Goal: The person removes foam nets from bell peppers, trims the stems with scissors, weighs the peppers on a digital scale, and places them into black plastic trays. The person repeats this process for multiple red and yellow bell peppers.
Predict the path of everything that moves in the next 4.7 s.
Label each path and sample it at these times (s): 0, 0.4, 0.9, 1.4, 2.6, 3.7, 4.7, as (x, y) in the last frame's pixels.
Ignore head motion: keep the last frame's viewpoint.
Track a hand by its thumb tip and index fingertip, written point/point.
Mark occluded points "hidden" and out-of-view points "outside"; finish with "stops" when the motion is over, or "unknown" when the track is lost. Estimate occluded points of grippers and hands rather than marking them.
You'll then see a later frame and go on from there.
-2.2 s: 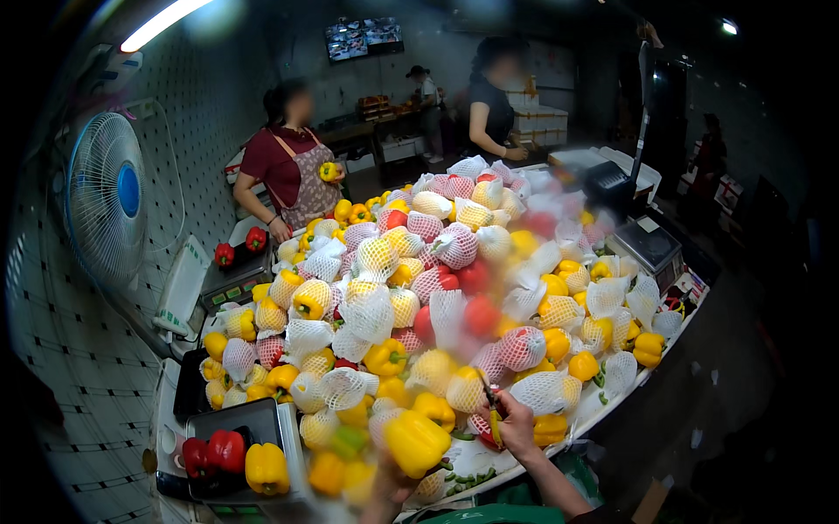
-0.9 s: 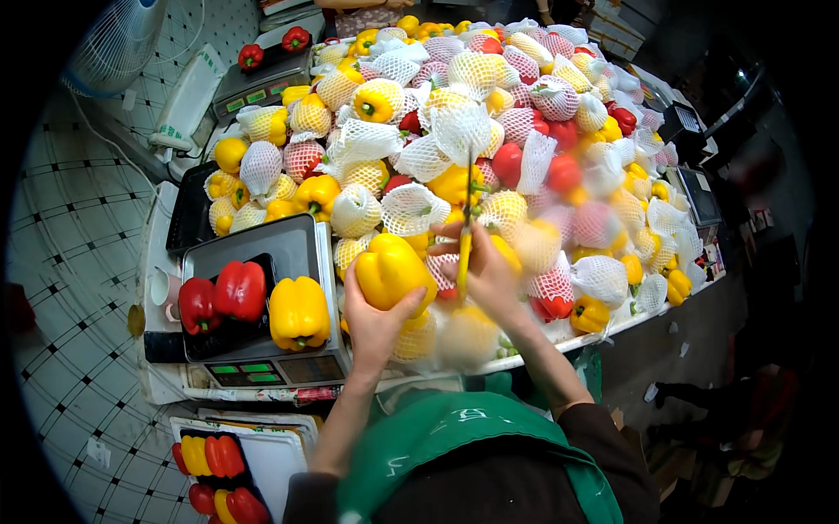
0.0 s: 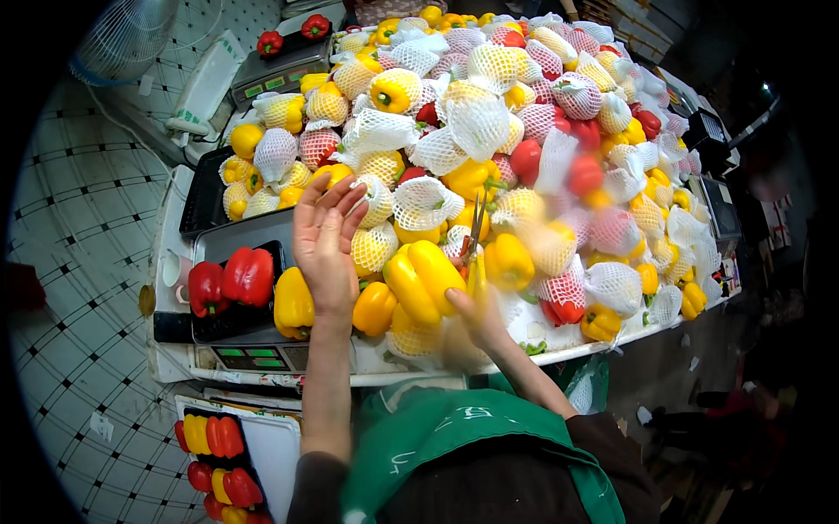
yellow bell pepper: (423, 280) (423, 285) (454, 247) (456, 256) (433, 289) (359, 256) (331, 298)
yellow-handled scissors: (475, 249) (473, 253) (520, 245) (511, 253) (502, 228) (481, 246) (486, 261)
left hand: (337, 205)/(347, 186) (395, 194)/(385, 192) (391, 207)/(386, 194) (421, 233)/(430, 238) (402, 274)/(425, 257) (317, 257)/(384, 234) (291, 297)/(339, 260)
right hand: (440, 293)/(448, 262) (431, 303)/(445, 269) (462, 281)/(487, 235) (447, 293)/(485, 242) (466, 251)/(476, 239) (483, 264)/(498, 256) (408, 355)/(428, 349)

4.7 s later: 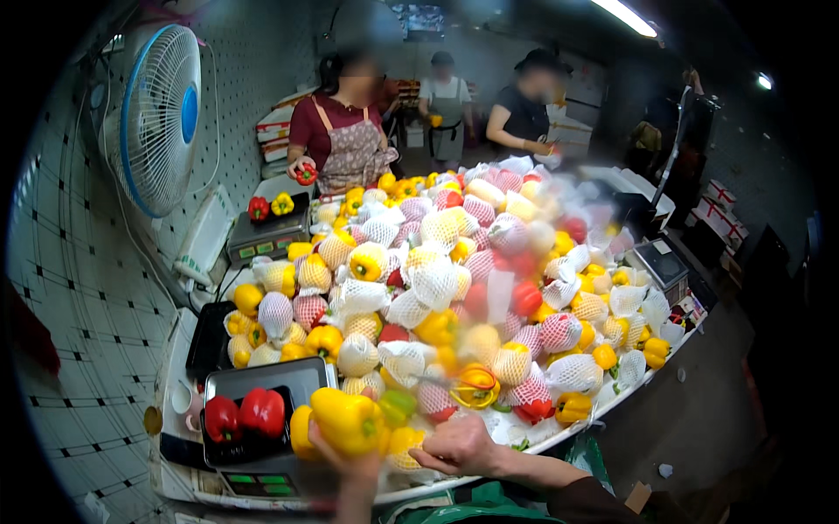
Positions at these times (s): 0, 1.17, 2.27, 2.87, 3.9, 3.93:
yellow bell pepper: (347, 421) (349, 415) (280, 389) (270, 406) hidden hidden
large red bell pepper: (262, 413) (262, 413) (256, 405) (220, 407) (234, 409) (233, 411)
left hand: (314, 419)/(351, 392) (197, 457)/(189, 445) (274, 420)/(234, 392) (240, 419)/(199, 404) (243, 427)/(205, 405) (251, 430)/(208, 408)
right hand: (414, 452)/(429, 447) (390, 437)/(375, 340) (289, 381)/(294, 355) (287, 420)/(270, 376) (266, 398)/(260, 374) (265, 381)/(265, 366)

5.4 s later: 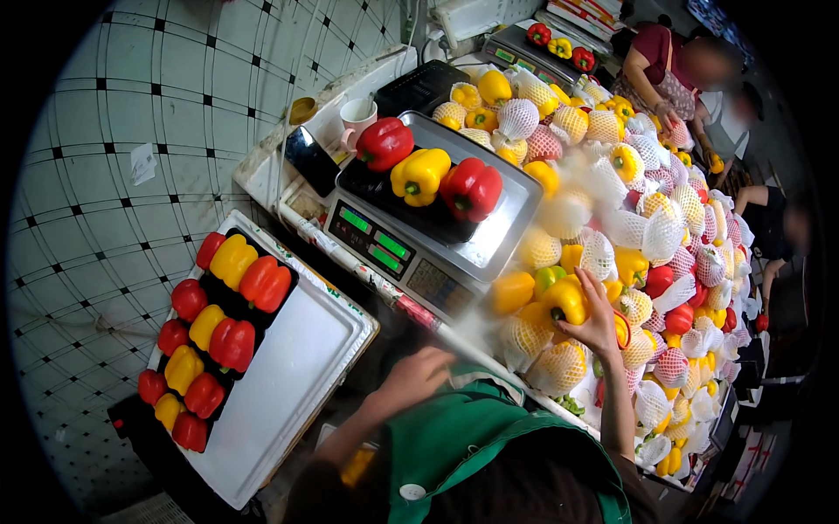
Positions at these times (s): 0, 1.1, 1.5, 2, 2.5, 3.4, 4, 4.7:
yellow bell pepper: (565, 301) (607, 205) (603, 210) stops
left hand: (446, 373)/(453, 357) (282, 176)/(298, 170) (366, 106)/(367, 104) (454, 172)/(454, 164) (354, 115)/(368, 120) (384, 120)/(377, 128) (409, 196)/(411, 157) (404, 184)/(413, 158)
right hand: (562, 325)/(578, 269) (598, 238)/(616, 207) (581, 210)/(578, 199) (476, 181)/(486, 159) (626, 152)/(611, 158) (454, 154)/(462, 127) (430, 207)/(415, 152) (459, 156)/(460, 133)

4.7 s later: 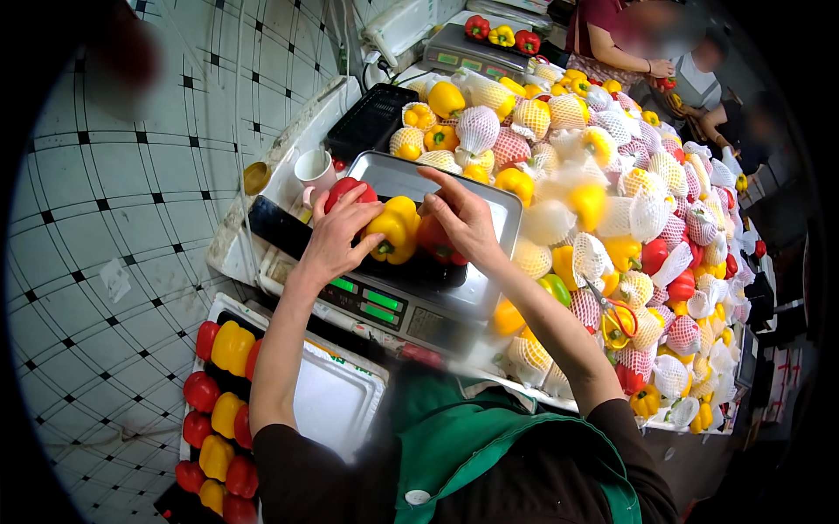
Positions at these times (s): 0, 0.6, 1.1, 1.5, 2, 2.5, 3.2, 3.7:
yellow bell pepper: (392, 229) (395, 229) (383, 240) (393, 230) (393, 230) (395, 242) (523, 362) (537, 390)
large red bell pepper: (442, 236) (448, 231) (454, 227) (454, 227) (454, 227) (455, 223) (582, 361) (589, 395)
small red bell pepper: (349, 200) (350, 203) (350, 200) (354, 203) (347, 211) (343, 230) (454, 347) (474, 376)
black plastic tray: (396, 266) (396, 266) (396, 266) (396, 266) (396, 266) (395, 263) (532, 333) (550, 364)
left hand: (378, 237)/(380, 208) (367, 247)/(384, 212) (361, 236)/(379, 221) (357, 229)/(373, 206) (328, 200)/(328, 197) (335, 223)/(324, 218) (448, 379)/(431, 310) (478, 407)/(460, 339)
right hand: (428, 199)/(423, 173) (463, 218)/(468, 193) (378, 238)/(365, 189) (461, 208)/(462, 167) (515, 240)/(520, 213) (457, 235)/(471, 213) (568, 403)/(593, 346) (568, 433)/(594, 384)

